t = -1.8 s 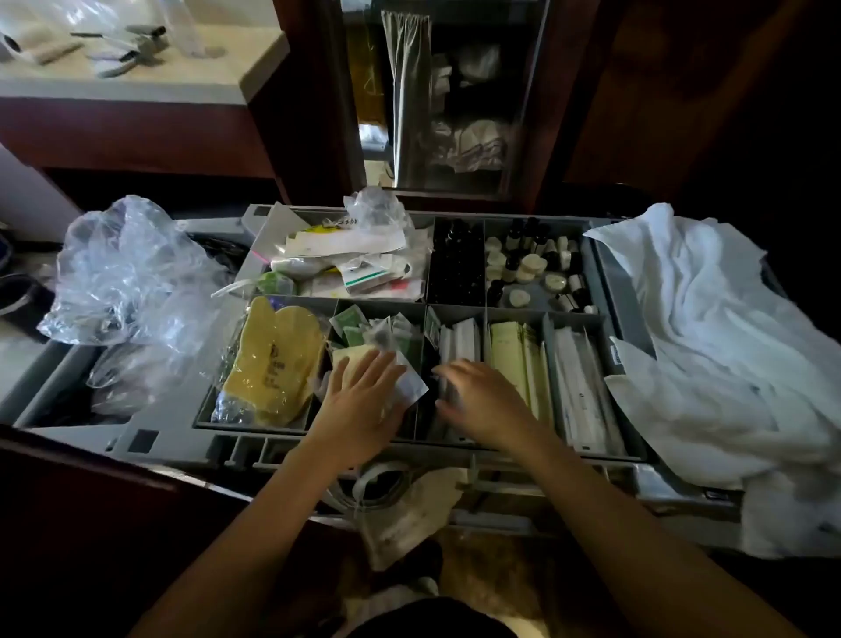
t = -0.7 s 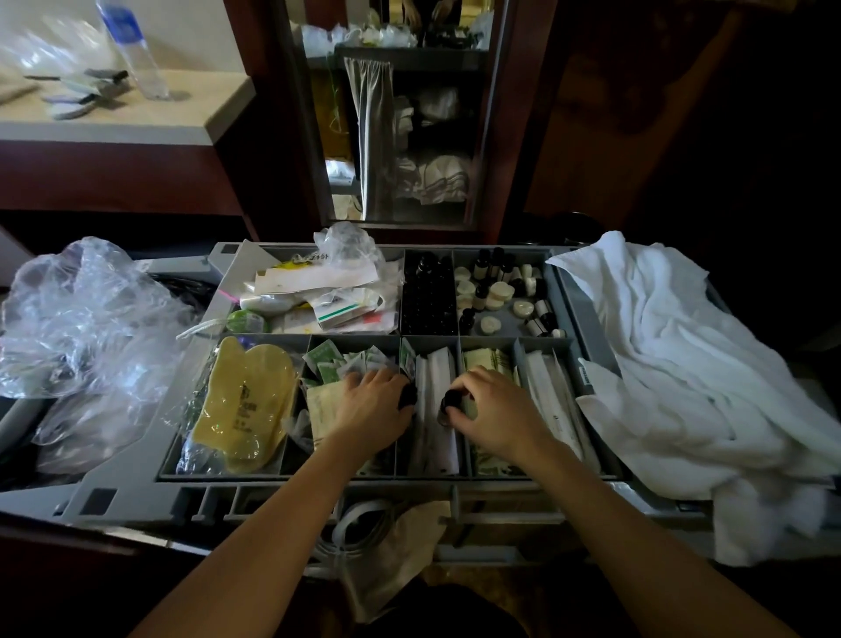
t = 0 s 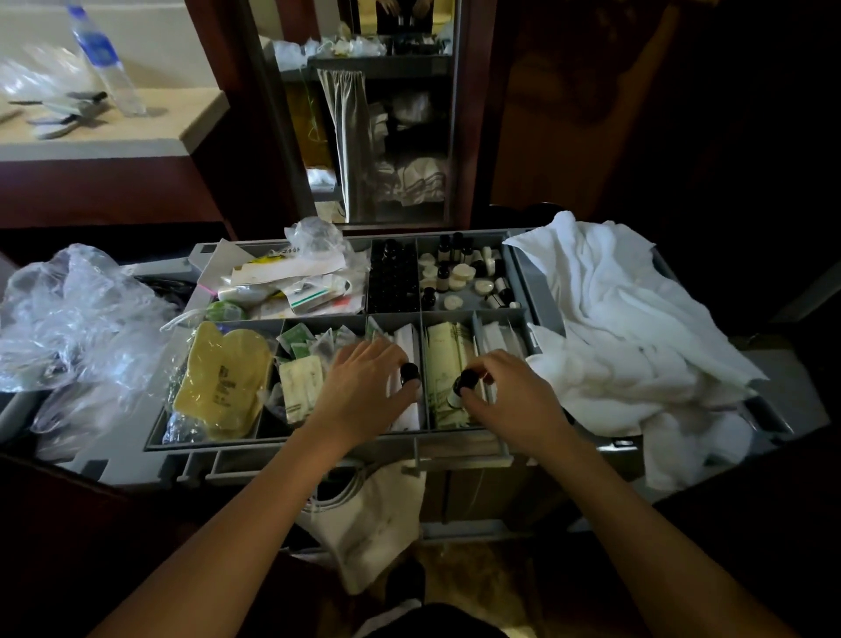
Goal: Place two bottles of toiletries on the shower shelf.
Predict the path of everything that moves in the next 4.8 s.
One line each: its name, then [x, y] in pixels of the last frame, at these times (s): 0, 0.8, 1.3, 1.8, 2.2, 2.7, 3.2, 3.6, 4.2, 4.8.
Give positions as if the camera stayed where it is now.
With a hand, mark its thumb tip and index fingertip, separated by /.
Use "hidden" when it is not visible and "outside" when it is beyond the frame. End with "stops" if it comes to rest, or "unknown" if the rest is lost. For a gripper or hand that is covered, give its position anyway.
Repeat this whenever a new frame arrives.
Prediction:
small dark toiletry bottle with white label: [410, 376] [519, 609] outside hidden hidden hidden hidden hidden hidden hidden
small dark toiletry bottle with grey label: [463, 387] outside outside hidden hidden hidden hidden hidden hidden hidden
left hand: [417, 376]/[406, 369] [531, 618]/[524, 596] outside unknown
right hand: [461, 389]/[464, 377] outside/[599, 612] outside unknown

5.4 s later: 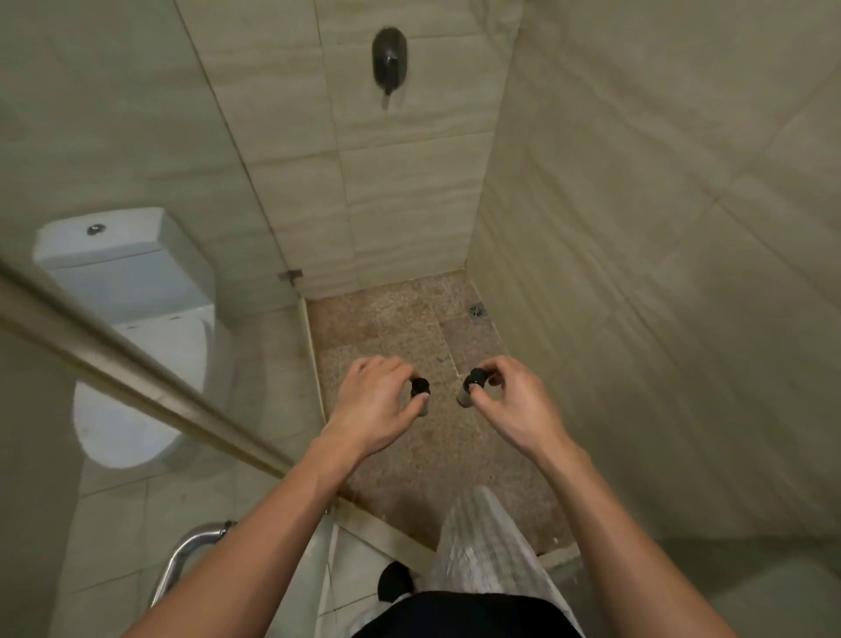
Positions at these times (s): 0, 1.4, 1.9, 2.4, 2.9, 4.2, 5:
small dark toiletry bottle with white label: [419, 393] [446, 71] outside outside outside outside outside
small dark toiletry bottle with grey label: [472, 387] [484, 86] [492, 1] outside outside outside outside
left hand: [427, 392]/[418, 386] [449, 72]/[445, 70] outside outside outside outside outside
right hand: [472, 388]/[474, 381] [485, 85]/[485, 79] outside outside outside outside outside

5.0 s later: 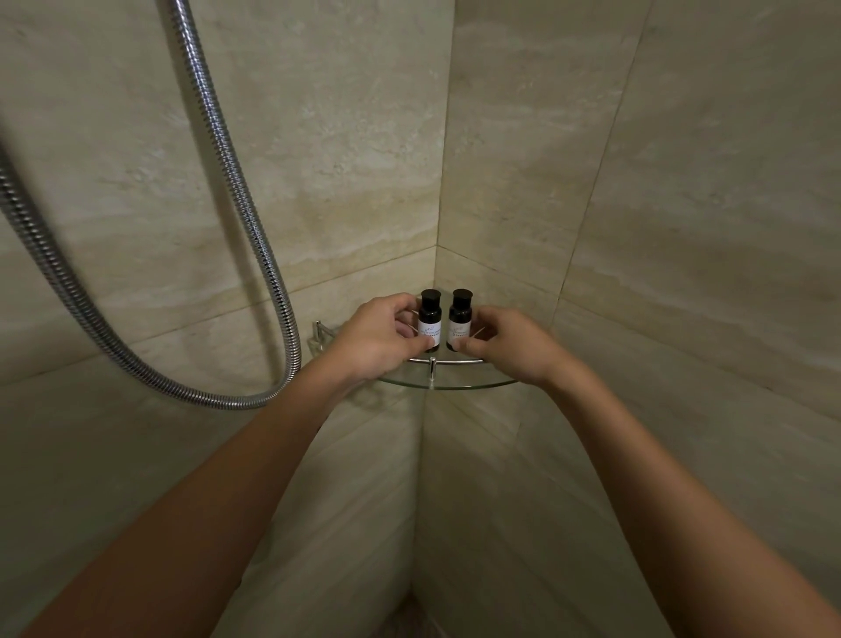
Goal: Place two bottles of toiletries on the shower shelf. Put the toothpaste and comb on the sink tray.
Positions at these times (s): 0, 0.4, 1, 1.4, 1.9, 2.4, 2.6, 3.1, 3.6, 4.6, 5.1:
left hand: [433, 343]/[433, 313] [433, 344]/[430, 306] [410, 370]/[406, 333] [407, 472]/[419, 408] outside/[523, 602] outside outside unknown
right hand: [449, 339]/[453, 335] [449, 342]/[457, 335] [478, 380]/[489, 339] [477, 477]/[492, 421] outside outside unknown

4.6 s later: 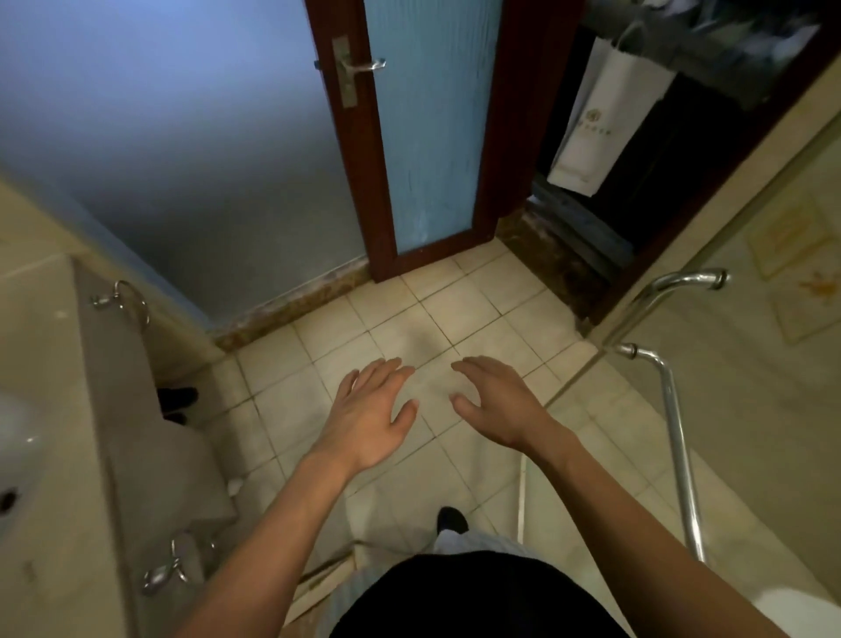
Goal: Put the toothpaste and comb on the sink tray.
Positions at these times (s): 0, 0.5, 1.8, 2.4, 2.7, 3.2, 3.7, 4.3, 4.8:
left hand: [415, 396]/[413, 362] [450, 275]/[453, 254] [529, 106]/[533, 105] [591, 59]/[601, 56] [625, 28]/[638, 25] [672, 18]/[685, 16] [704, 21]/[720, 13] [714, 18]/[730, 18] [734, 32]/[744, 36]
right hand: [454, 393]/[456, 362] [487, 277]/[493, 256] [566, 123]/[573, 122] [625, 73]/[633, 72] [650, 44]/[664, 42] [703, 28]/[717, 24] [735, 33]/[745, 34] [736, 41]/[737, 49] [737, 39]/[737, 41]

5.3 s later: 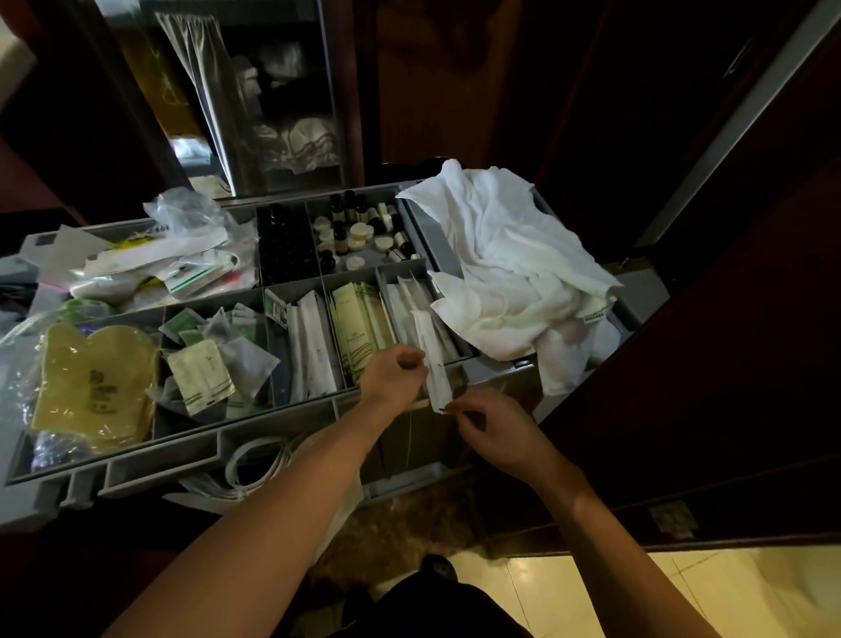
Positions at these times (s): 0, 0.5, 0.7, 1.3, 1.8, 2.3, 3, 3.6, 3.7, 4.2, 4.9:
long white amenity packet: [432, 360] [427, 367] [427, 369] [345, 365] [320, 366] [318, 369] [305, 378] [372, 386] [382, 391] [450, 415] [577, 628]
flat yellow-green amenity packet: hidden hidden hidden hidden [352, 327] [352, 327] [354, 332] [433, 327] [443, 337] [513, 402] outside
left hand: [427, 366]/[425, 353] [424, 358]/[422, 357] [426, 371]/[422, 362] [340, 372]/[326, 348] [314, 382]/[307, 363] [312, 391]/[312, 361] [305, 378]/[306, 367] [372, 392]/[373, 375] [384, 395]/[386, 377] [461, 391]/[460, 398] [612, 633]/[615, 631]
right hand: [459, 416]/[445, 405] [460, 420]/[443, 407] [464, 424]/[448, 409] [421, 391]/[407, 382] [368, 359]/[356, 346] [353, 354]/[357, 338] [360, 342]/[360, 331] [440, 361]/[434, 342] [450, 369]/[443, 355] [520, 417]/[509, 410] outside

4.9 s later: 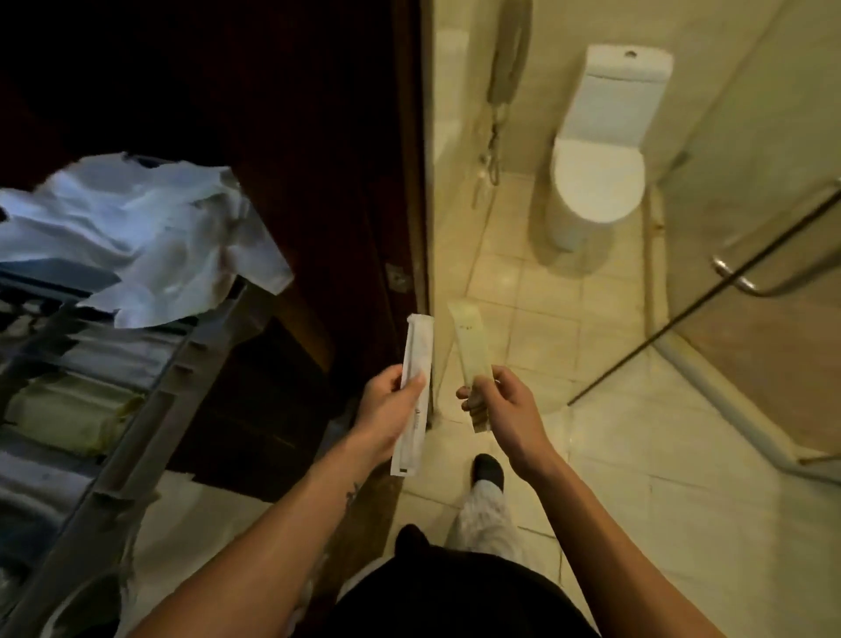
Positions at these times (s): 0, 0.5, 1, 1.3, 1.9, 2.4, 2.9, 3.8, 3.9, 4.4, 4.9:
long white amenity packet: [413, 395] [646, 420] outside outside outside outside outside outside outside outside outside
flat yellow-green amenity packet: [473, 366] [742, 432] outside outside outside outside outside hidden hidden outside outside
left hand: [421, 374]/[426, 371] [661, 398]/[658, 403] outside outside outside outside outside outside outside outside outside
right hand: [482, 377]/[471, 378] [742, 450]/[727, 438] outside outside outside outside outside unknown

